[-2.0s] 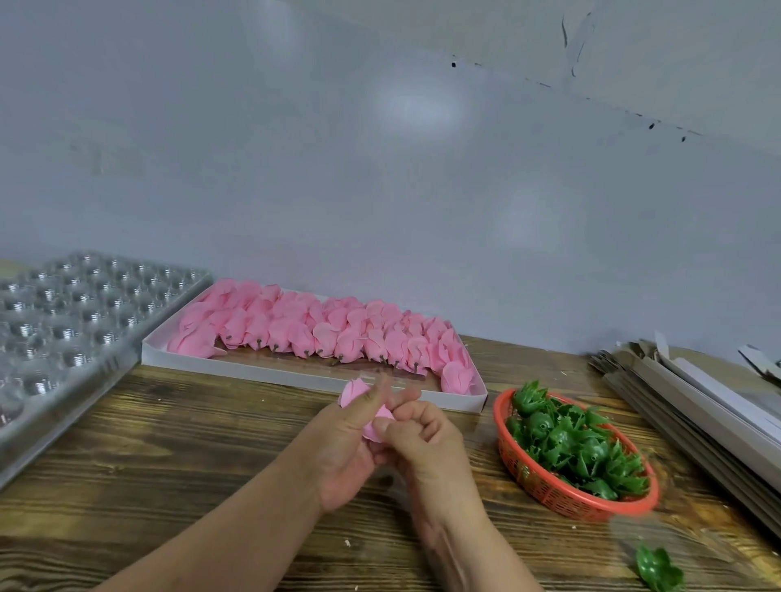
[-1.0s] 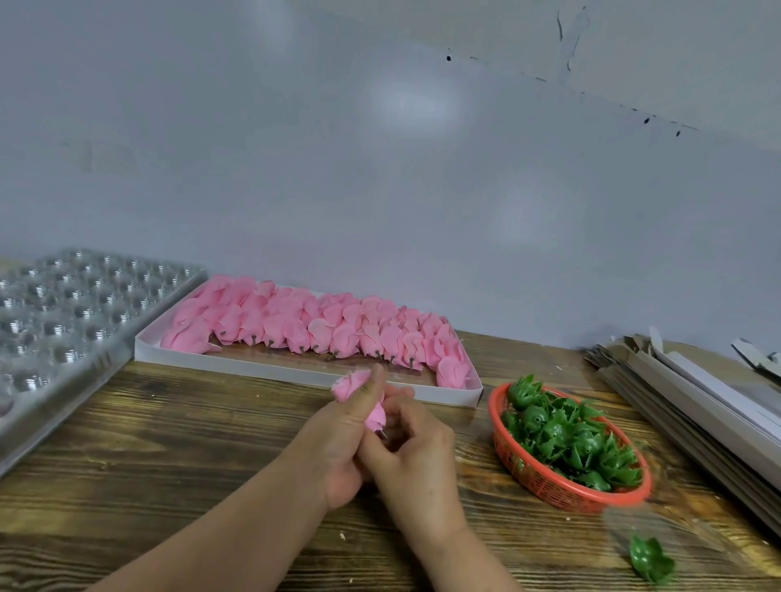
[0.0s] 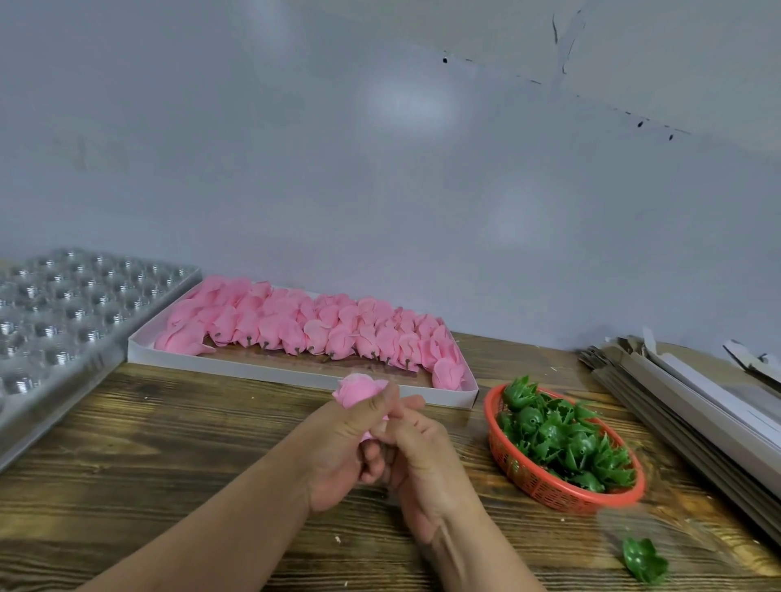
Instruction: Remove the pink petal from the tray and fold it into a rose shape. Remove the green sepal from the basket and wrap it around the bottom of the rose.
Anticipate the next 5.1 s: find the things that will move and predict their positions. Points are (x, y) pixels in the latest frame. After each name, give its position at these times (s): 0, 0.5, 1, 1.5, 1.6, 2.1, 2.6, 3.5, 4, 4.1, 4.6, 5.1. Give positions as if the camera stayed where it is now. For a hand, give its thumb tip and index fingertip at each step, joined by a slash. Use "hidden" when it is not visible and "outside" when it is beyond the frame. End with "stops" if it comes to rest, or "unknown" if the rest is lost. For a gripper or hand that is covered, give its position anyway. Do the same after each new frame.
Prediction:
pink foam rose: (361, 399) (352, 408) (360, 417) (362, 419) (361, 419) (360, 419) (348, 409) (344, 403) stops
green plastic sepal: hidden hidden hidden hidden hidden (556, 416) (453, 393) (378, 424) (377, 426) (376, 426) (370, 422) (371, 419)
left hand: (399, 389)/(426, 409) (387, 383)/(395, 409) (395, 397)/(390, 426) (399, 399)/(394, 427) (398, 400)/(393, 426) (397, 398)/(392, 426) (367, 374)/(378, 408) (365, 366)/(378, 403) (370, 369)/(395, 406) (368, 369)/(396, 399) (363, 367)/(395, 364) (353, 356)/(396, 364)
right hand: (360, 426)/(362, 428) (412, 410)/(418, 416) (575, 446)/(588, 454) (571, 446)/(552, 441) (578, 437)/(557, 435) (562, 406)/(557, 412) (444, 408)/(455, 413) (373, 434)/(379, 400) (374, 450)/(372, 416) (372, 449)/(369, 420) (357, 438)/(353, 430) (371, 428)/(367, 429)

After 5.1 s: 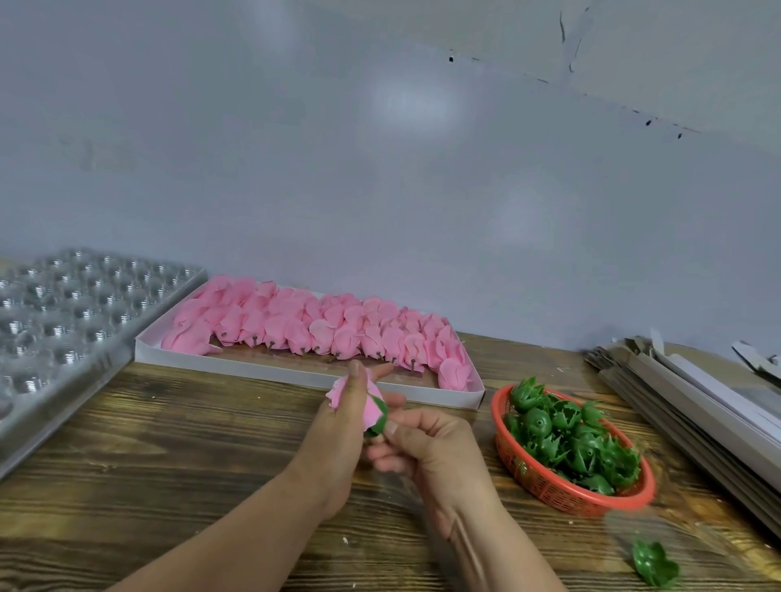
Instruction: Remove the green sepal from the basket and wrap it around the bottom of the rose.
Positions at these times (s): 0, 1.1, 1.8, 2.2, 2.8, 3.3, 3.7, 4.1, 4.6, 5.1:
pink foam rose: (354, 400) (376, 397) (382, 406) (375, 404) (374, 401) (368, 404) (368, 402) (394, 388) (353, 390) (365, 390)
green plastic sepal: (378, 420) (393, 422) (389, 427) (388, 430) (391, 412) (382, 415) (381, 421) (418, 397) (374, 425) (378, 421)
left hand: (360, 357)/(403, 365) (386, 393)/(398, 406) (390, 399)/(406, 415) (384, 398)/(392, 404) (384, 397)/(394, 403) (379, 397)/(391, 404) (383, 395)/(393, 401) (433, 403)/(453, 418) (397, 381)/(416, 394) (413, 402)/(426, 406)
right hand: (378, 429)/(374, 430) (402, 432)/(397, 438) (392, 430)/(385, 421) (392, 420)/(396, 416) (385, 431)/(386, 412) (378, 423)/(380, 402) (376, 434)/(380, 415) (401, 401)/(406, 402) (368, 427)/(376, 409) (371, 427)/(374, 415)

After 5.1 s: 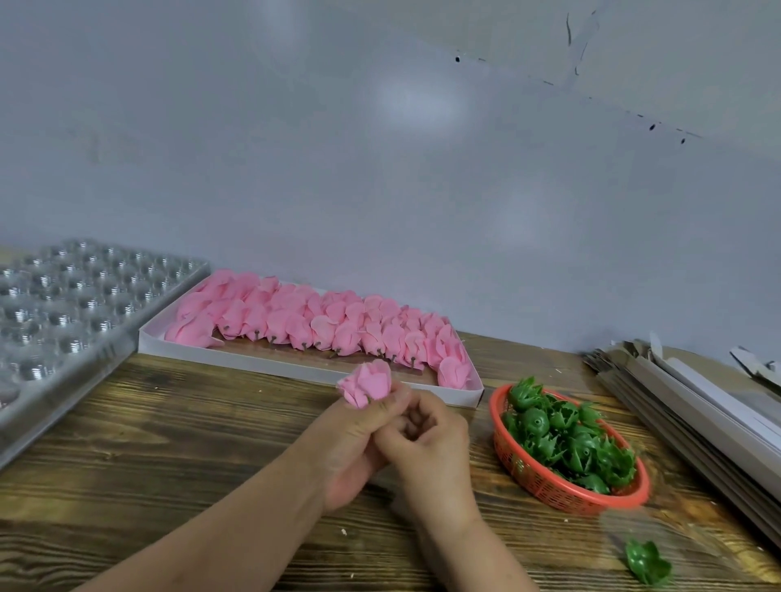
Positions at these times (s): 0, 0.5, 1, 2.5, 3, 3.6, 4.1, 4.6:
pink foam rose: (365, 385) (360, 381) (367, 389) (371, 393) (372, 389) (386, 409) (393, 421) (393, 422)
left hand: (412, 398)/(425, 402) (403, 388)/(419, 389) (407, 407)/(430, 403) (428, 430)/(432, 414) (420, 415)/(426, 399) (427, 433)/(433, 398) (426, 454)/(440, 431) (421, 461)/(434, 452)
right hand: (370, 422)/(374, 410) (358, 430)/(364, 403) (371, 423)/(364, 418) (372, 431)/(360, 404) (407, 419)/(389, 403) (411, 422)/(376, 401) (405, 411)/(396, 409) (400, 408)/(394, 412)

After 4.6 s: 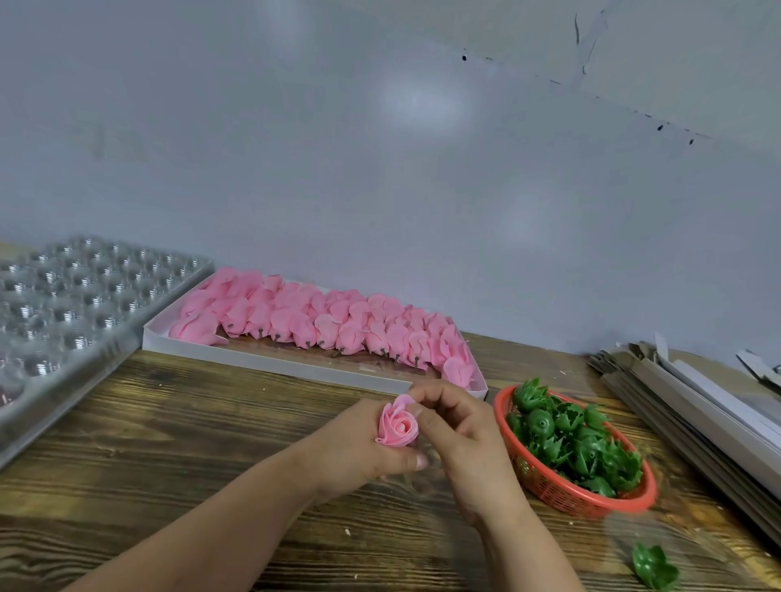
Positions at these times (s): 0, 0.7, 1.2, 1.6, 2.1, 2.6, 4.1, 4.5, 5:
pink foam rose: (398, 422) (391, 408) (399, 434) (396, 435) (395, 416) (404, 413) (406, 433) (412, 441) (409, 426)
left hand: (426, 462)/(439, 453) (426, 454)/(427, 441) (419, 500)/(407, 483) (420, 494)/(410, 477) (426, 459)/(420, 451) (435, 453)/(445, 447) (443, 458)/(440, 437) (439, 464)/(431, 414) (446, 465)/(431, 443)
right hand: (405, 408)/(399, 412) (401, 435)/(408, 416) (402, 455)/(388, 446) (398, 449)/(406, 457) (391, 431)/(402, 425) (395, 441)/(400, 414) (413, 412)/(410, 421) (410, 411)/(425, 441) (443, 408)/(441, 407)

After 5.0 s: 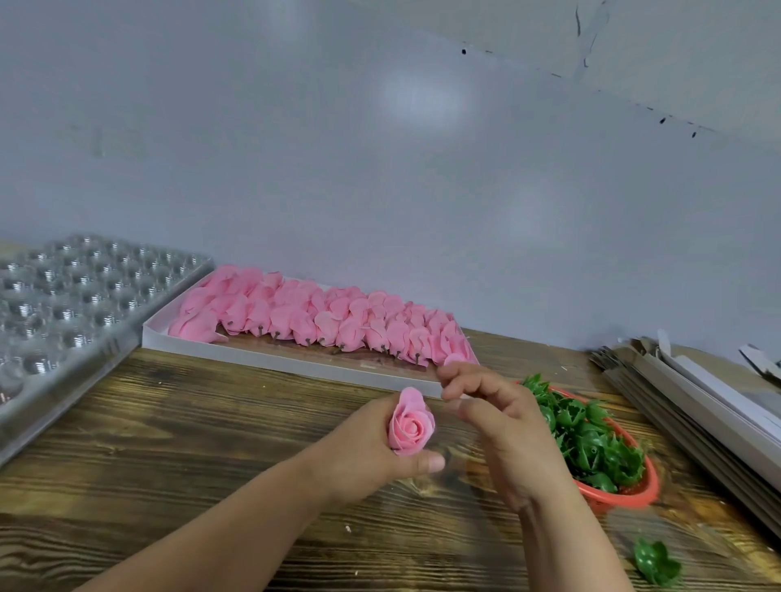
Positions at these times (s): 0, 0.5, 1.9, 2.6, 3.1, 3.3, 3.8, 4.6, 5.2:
pink foam rose: (410, 422) (408, 438) (402, 423) (399, 421) (396, 421) (392, 418) (391, 412) stops
green plastic sepal: hidden (428, 464) (419, 449) hidden hidden hidden hidden hidden hidden
left hand: (447, 461)/(432, 439) (445, 500)/(450, 482) (439, 480)/(445, 455) (436, 467)/(440, 447) (433, 470)/(425, 451) (434, 472)/(439, 435) (424, 472)/(407, 441) (437, 458)/(456, 401) (443, 448)/(452, 421)
right hand: (444, 404)/(441, 403) (435, 441)/(428, 431) (425, 408)/(427, 425) (411, 417)/(412, 436) (402, 418)/(420, 439) (417, 426)/(411, 434) (401, 442)/(412, 434) (403, 426)/(406, 432) (412, 415)/(407, 402)

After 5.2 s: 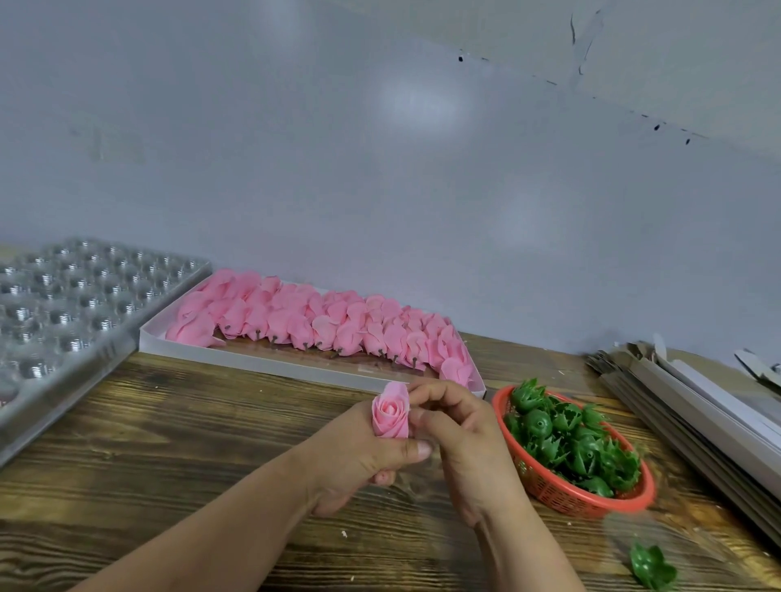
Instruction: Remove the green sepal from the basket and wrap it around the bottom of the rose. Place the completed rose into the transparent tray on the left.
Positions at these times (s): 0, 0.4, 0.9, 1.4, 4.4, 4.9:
pink foam rose: (390, 411) (391, 422) (399, 428) (398, 428) hidden hidden
left hand: (439, 453)/(448, 426) (424, 474)/(431, 461) (419, 440)/(432, 449) (424, 454)/(433, 440) unknown
right hand: (408, 420)/(403, 406) (383, 445)/(384, 414) (372, 431)/(377, 419) (379, 430)/(375, 415) unknown

